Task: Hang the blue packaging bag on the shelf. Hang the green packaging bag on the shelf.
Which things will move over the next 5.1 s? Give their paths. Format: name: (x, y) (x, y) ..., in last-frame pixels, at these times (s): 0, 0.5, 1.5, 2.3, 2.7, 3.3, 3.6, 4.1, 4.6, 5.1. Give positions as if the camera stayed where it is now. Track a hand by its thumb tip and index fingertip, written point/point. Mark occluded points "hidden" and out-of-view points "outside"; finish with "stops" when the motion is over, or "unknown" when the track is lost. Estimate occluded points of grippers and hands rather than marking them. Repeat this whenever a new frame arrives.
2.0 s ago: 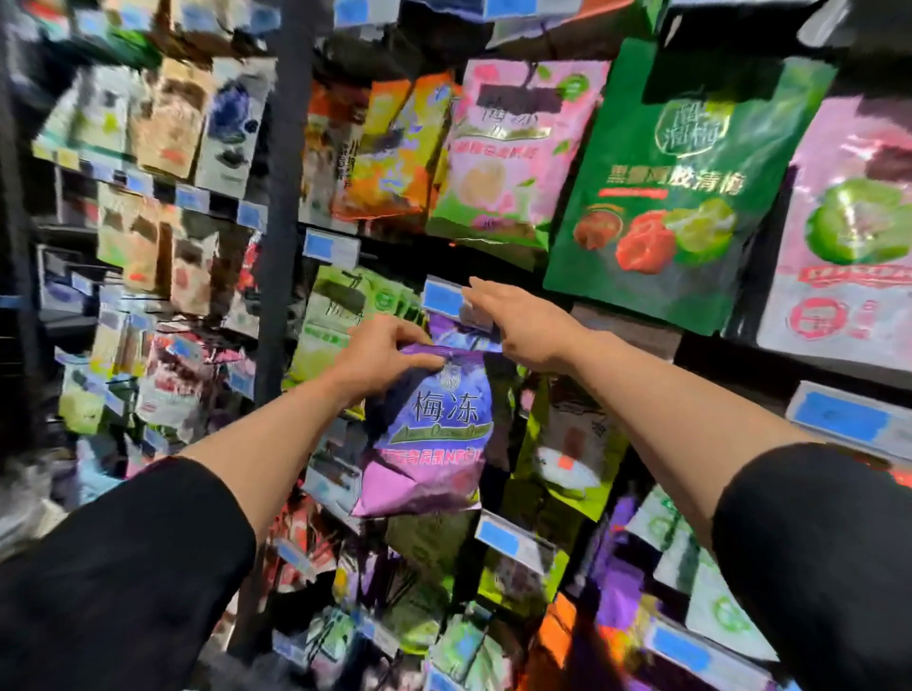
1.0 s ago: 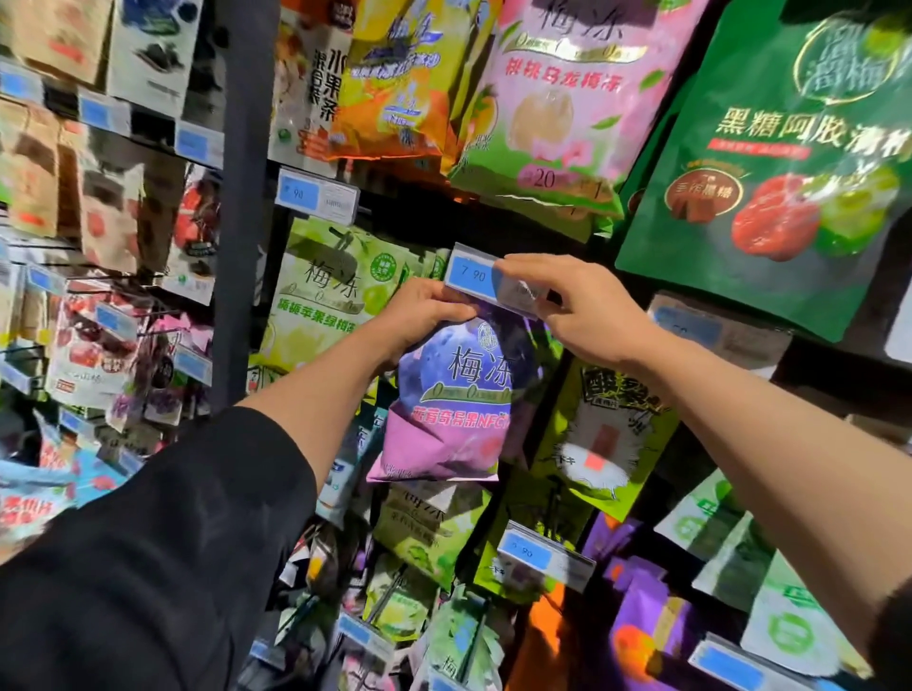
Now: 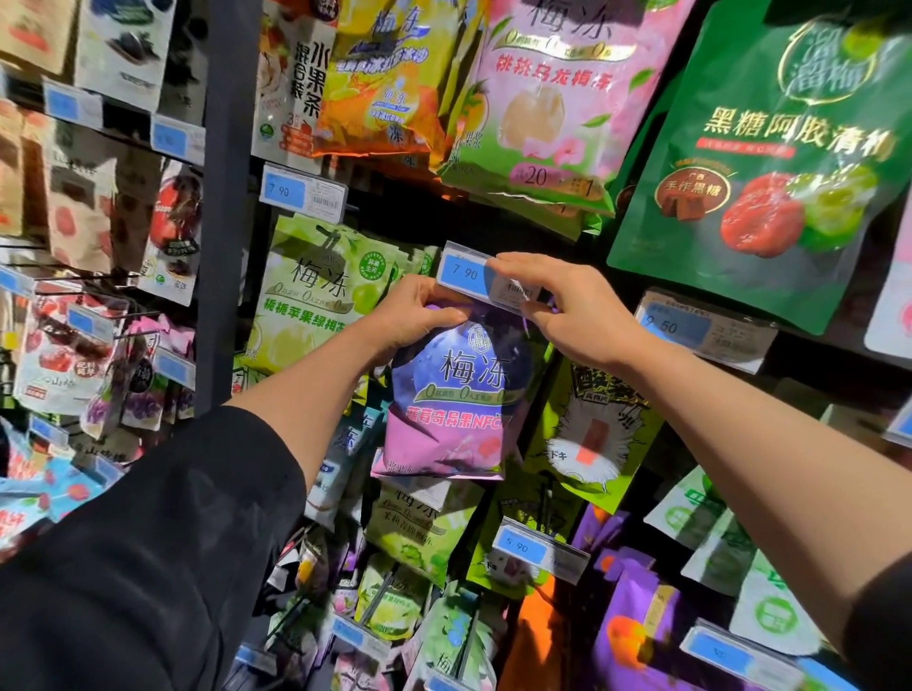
purple plum jelly bag: (453, 388) (476, 390) hidden hidden hidden hidden hidden hidden hidden (581, 453)
left hand: (459, 321)/(474, 301) (486, 310)/(472, 286) outside unknown
right hand: (533, 305)/(494, 257) (543, 312)/(494, 260) outside unknown

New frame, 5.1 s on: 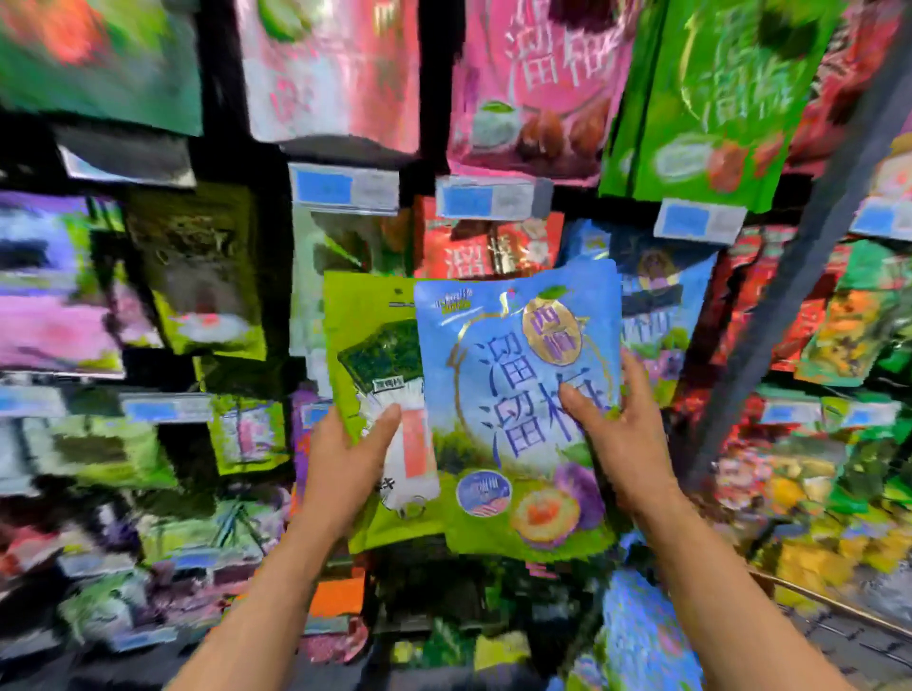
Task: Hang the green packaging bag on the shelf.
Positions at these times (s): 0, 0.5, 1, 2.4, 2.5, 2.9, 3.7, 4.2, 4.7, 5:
lime green snack bag: (385, 410) (494, 371) (604, 371) (617, 392) (620, 392) (632, 386) (625, 387) (389, 382) (144, 365) (121, 337)
blue prune bag: (524, 410) (652, 373) (659, 344) (644, 333) (642, 333) (636, 330) (621, 322) (620, 315) (620, 315) hidden
left hand: (400, 407)/(394, 395) (491, 362)/(472, 350) (553, 368)/(552, 355) (562, 384)/(566, 370) (565, 385)/(568, 373) (577, 382)/(575, 369) (570, 388)/(569, 369) (369, 363)/(322, 350) (129, 319)/(121, 317) (150, 303)/(154, 283)
right hand: (567, 396)/(593, 358) (694, 358)/(724, 337) (705, 328)/(725, 311) (701, 330)/(707, 322) (700, 330)/(706, 323) (691, 324)/(698, 317) (667, 311)/(680, 316) (496, 286)/(529, 260) (197, 210)/(156, 152) (173, 199)/(119, 162)

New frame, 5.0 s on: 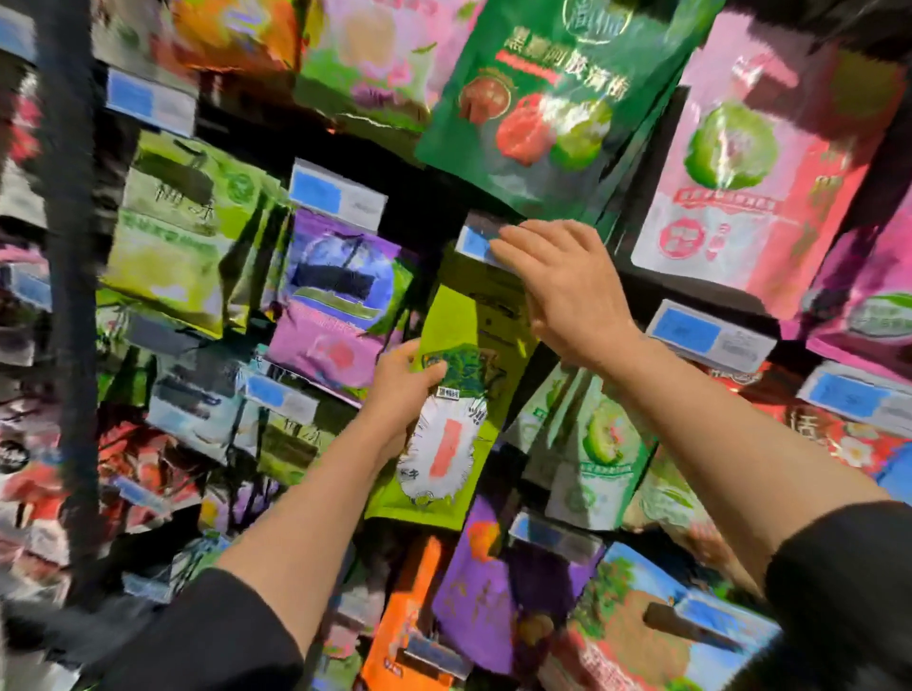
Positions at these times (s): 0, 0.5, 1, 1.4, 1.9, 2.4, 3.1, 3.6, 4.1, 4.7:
lime green snack bag: (449, 413) (455, 392) (475, 357) (474, 356) (488, 361) (480, 350) (460, 353) (463, 357) (472, 339) (464, 346)
left hand: (444, 368)/(453, 350) (470, 326)/(464, 323) (480, 308)/(475, 302) (476, 309)/(471, 309) (492, 295)/(485, 313) (478, 282)/(470, 300) (476, 301)/(478, 302) (480, 305)/(467, 314) (480, 280)/(467, 285) (473, 285)/(453, 296)
right hand: (534, 296)/(499, 250) (548, 275)/(513, 250) (544, 275)/(513, 247) (546, 276)/(517, 249) (546, 277)/(522, 251) (548, 276)/(523, 254) (545, 273)/(526, 251) (550, 273)/(526, 250) (547, 274)/(527, 252) (542, 269)/(525, 253)

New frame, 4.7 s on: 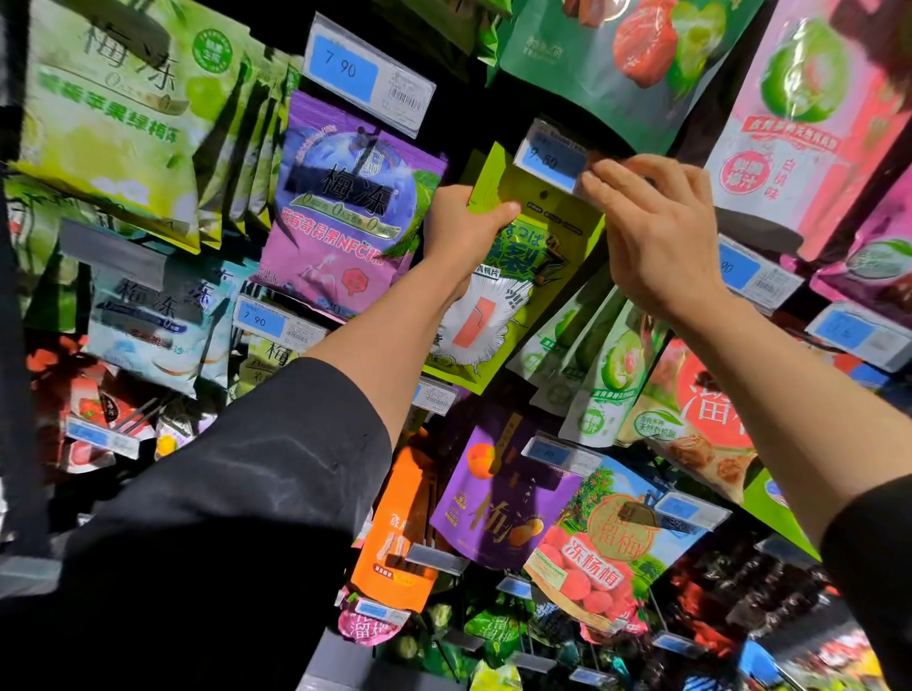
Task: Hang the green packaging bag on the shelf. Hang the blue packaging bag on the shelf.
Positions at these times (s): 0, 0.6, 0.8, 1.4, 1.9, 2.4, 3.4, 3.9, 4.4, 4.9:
lime green snack bag: (499, 274) (509, 263) (504, 275) (501, 266) (493, 300) stops
left hand: (514, 206)/(497, 218) (528, 195)/(501, 212) (524, 203)/(503, 225) (513, 197)/(491, 217) (470, 263)/(442, 239) (816, 689)/outside outside outside outside outside
right hand: (611, 194)/(590, 174) (613, 197)/(590, 176) (612, 196)/(589, 175) (608, 196)/(589, 174) (625, 266)/(612, 228) outside/(845, 664) outside outside outside outside

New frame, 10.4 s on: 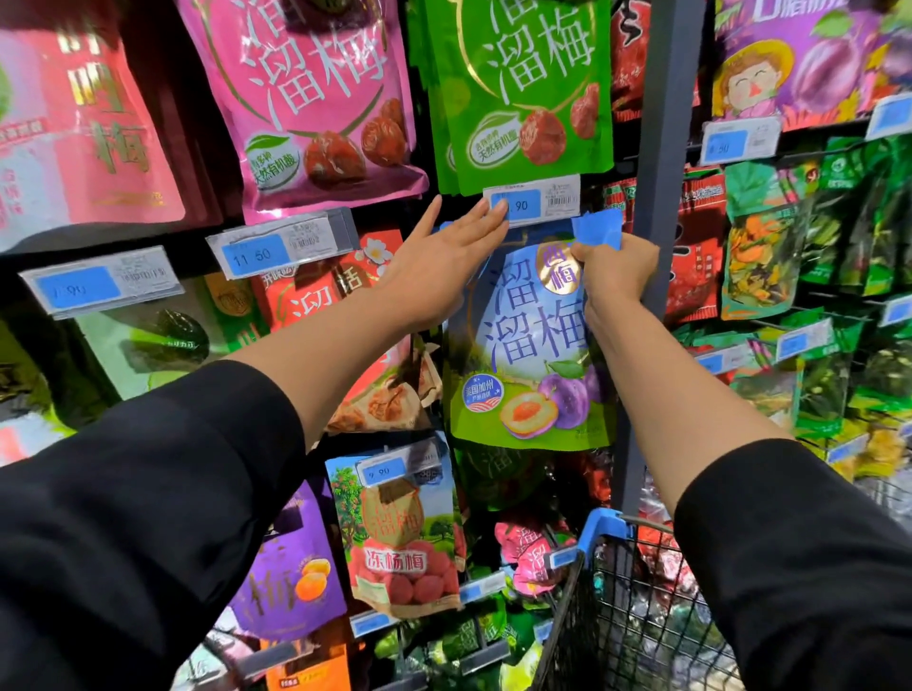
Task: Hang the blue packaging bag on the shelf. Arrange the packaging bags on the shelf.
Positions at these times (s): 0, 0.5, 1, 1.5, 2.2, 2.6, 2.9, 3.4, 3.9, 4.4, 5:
blue prune bag: (530, 335) (533, 334) (531, 331) (530, 329) (523, 328) (527, 329) (516, 318) (512, 316) stops
left hand: (446, 262)/(505, 208) (445, 267)/(504, 210) (447, 264)/(504, 210) (475, 294)/(514, 239) (480, 302)/(496, 254) (496, 344)/(498, 257) (502, 397)/(442, 327) (529, 364)/(451, 333) (528, 374)/(456, 338) (358, 415)/(311, 397) (365, 391)/(312, 385)
right hand: (568, 248)/(603, 257) (580, 259)/(603, 265) (579, 255)/(598, 260) (579, 249)/(585, 247) (576, 253)/(577, 248) (489, 372)/(574, 303) (507, 352)/(574, 276) (532, 287)/(544, 289) (523, 325)/(545, 309) (436, 352)/(464, 342) (400, 335)/(427, 339)

